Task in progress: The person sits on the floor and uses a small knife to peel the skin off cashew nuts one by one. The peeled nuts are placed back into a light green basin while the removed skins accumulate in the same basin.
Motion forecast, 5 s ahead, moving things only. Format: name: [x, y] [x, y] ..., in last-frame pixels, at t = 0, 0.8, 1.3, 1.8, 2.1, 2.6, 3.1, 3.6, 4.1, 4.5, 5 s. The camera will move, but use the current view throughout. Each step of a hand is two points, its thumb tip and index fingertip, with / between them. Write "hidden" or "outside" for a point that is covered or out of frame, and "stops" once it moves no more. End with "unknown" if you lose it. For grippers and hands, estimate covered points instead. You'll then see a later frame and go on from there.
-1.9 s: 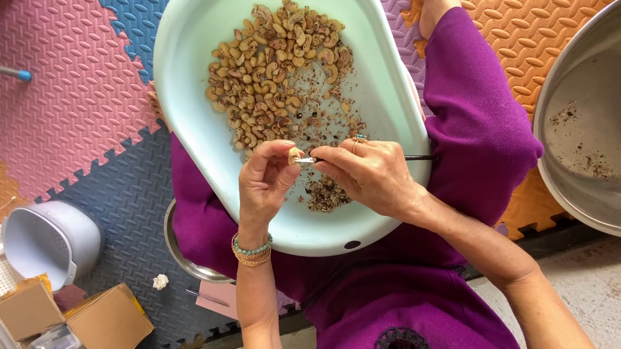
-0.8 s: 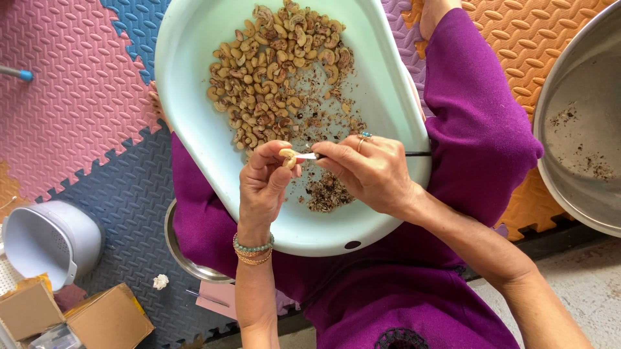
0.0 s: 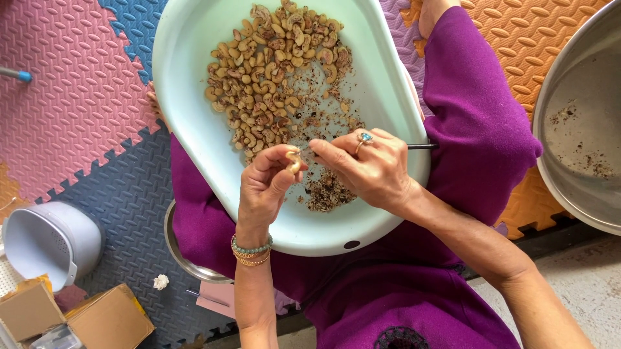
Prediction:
left hand: [291, 174]/[294, 152] [293, 176]/[293, 152] [304, 171]/[288, 150] [299, 171]/[291, 149] [300, 171]/[293, 148] [300, 170]/[292, 148] [299, 169]/[288, 147] [298, 168]/[286, 147] [300, 166]/[291, 144] [291, 171]/[291, 150] [298, 175]/[294, 153]
right hand: [320, 152]/[309, 141] [321, 161]/[312, 149] [321, 161]/[314, 151] [321, 159]/[315, 155] [322, 158]/[316, 159] [317, 159]/[309, 151] [317, 161]/[310, 152] [315, 158]/[306, 145] [319, 160]/[311, 149] stops

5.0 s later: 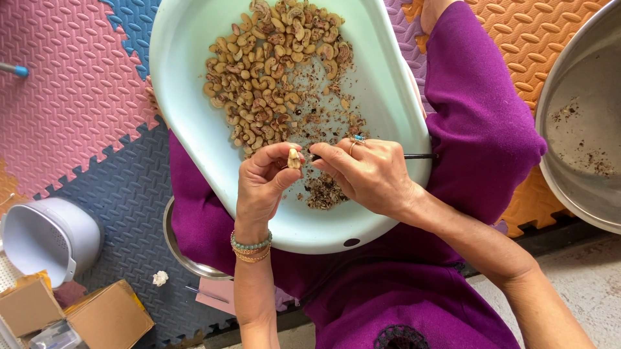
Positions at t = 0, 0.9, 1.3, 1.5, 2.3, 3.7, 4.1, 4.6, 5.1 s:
small black-handled knife: [314, 157] [317, 161] [315, 160] [312, 159] [322, 160] [330, 139] [332, 140] [327, 142] [317, 150]
cashew nut: hidden hidden hidden hidden hidden hidden hidden [279, 131] [293, 141]
left hand: [297, 172]/[293, 150] [299, 170]/[296, 151] [299, 170]/[293, 150] [298, 170]/[293, 151] [287, 172]/[289, 152] [296, 99]/[296, 86] [294, 97]/[293, 95] [273, 133]/[275, 116] [297, 153]/[292, 128]
right hand: [320, 160]/[313, 149] [322, 162]/[315, 157] [321, 160]/[313, 152] [318, 161]/[309, 152] [327, 165]/[319, 148] [341, 146]/[339, 139] [342, 145]/[340, 141] [336, 145]/[325, 137] [330, 152]/[317, 143]

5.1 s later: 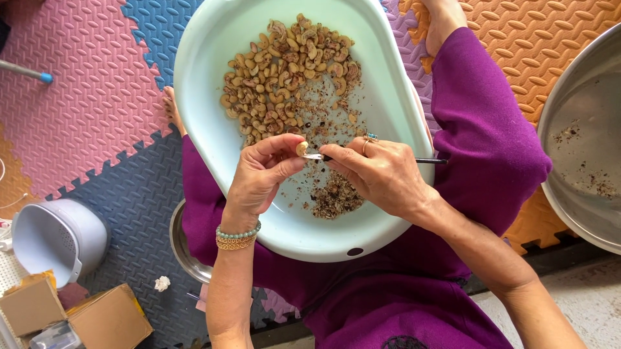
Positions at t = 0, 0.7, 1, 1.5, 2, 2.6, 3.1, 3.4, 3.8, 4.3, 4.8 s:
small black-handled knife: [324, 157] [322, 152] [324, 149] [323, 149] [335, 141] [326, 158] [325, 150] [330, 147] [327, 145] [333, 136] [327, 146]
cashew nut: [302, 149] [305, 151] [305, 148] [309, 144] [305, 147] [303, 150] [304, 148] [306, 142] stops
right hand: [335, 159]/[324, 151] [336, 157]/[319, 143] [340, 153]/[322, 139] [336, 153]/[321, 140] [350, 143]/[330, 128] [335, 159]/[323, 150] [333, 152]/[321, 140] [338, 150]/[328, 138] [338, 146]/[325, 132] [337, 141]/[328, 131] [334, 149]/[328, 141]

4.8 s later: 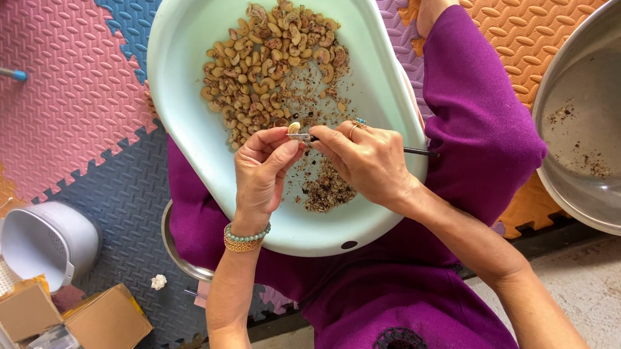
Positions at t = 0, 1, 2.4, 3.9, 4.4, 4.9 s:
small black-handled knife: [311, 138] [337, 138] [317, 135] [313, 149] [311, 141] [318, 125]
cashew nut: [294, 131] [313, 149] [295, 139] [292, 141] [291, 135] [295, 139]
left hand: [295, 144]/[287, 130] [305, 153]/[311, 140] [295, 143]/[294, 130] [295, 152]/[284, 138] [291, 146]/[284, 136] [297, 149]/[290, 138]
right hand: [319, 141]/[313, 132] [318, 142]/[314, 131] [322, 141]/[302, 120] [323, 152]/[310, 143] [318, 143]/[309, 132] [324, 130]/[317, 121]

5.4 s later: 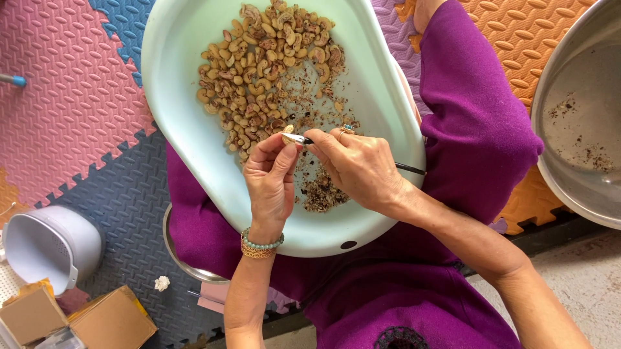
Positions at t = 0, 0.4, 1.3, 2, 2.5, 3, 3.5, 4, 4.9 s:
small black-handled knife: [307, 141] [304, 137] [305, 143] [306, 142] [320, 128] [323, 128] [321, 129] [318, 137] [308, 160]
cashew nut: [287, 134] [287, 134] [284, 133] [282, 136] [122, 260] hidden hidden hidden hidden
cashew nut: hidden hidden hidden hidden hidden hidden hidden [272, 113] [281, 151]
left hand: [291, 146]/[283, 135] [289, 146]/[282, 135] [289, 142]/[279, 136] [286, 142]/[277, 142] [129, 262]/[118, 269] [210, 123]/[212, 113] [266, 92]/[265, 75] [267, 110]/[270, 97] [292, 169]/[280, 141]
right hand: [312, 144]/[307, 137] [311, 141]/[306, 134] [311, 147]/[303, 137] [313, 145]/[306, 138] [326, 136]/[323, 124] [329, 133]/[324, 124] [327, 133]/[323, 128] [324, 141]/[314, 133] [318, 162]/[302, 156]

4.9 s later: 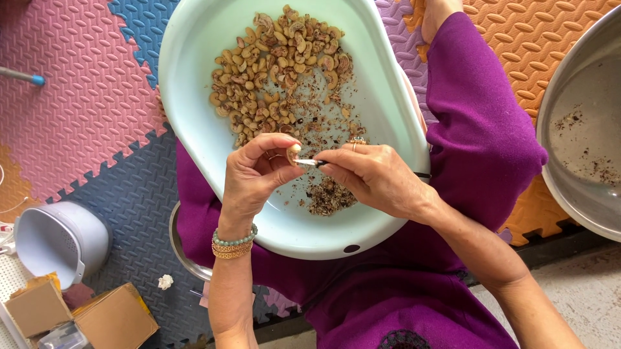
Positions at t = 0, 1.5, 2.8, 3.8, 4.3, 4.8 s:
small black-handled knife: [319, 163] [313, 169] [313, 164] [306, 155] [311, 157] [314, 164]
right hand: [329, 165]/[314, 158] [322, 169]/[309, 163] [321, 165]/[308, 160] [315, 156]/[304, 147] [320, 159]/[309, 151] [322, 163]/[312, 159]

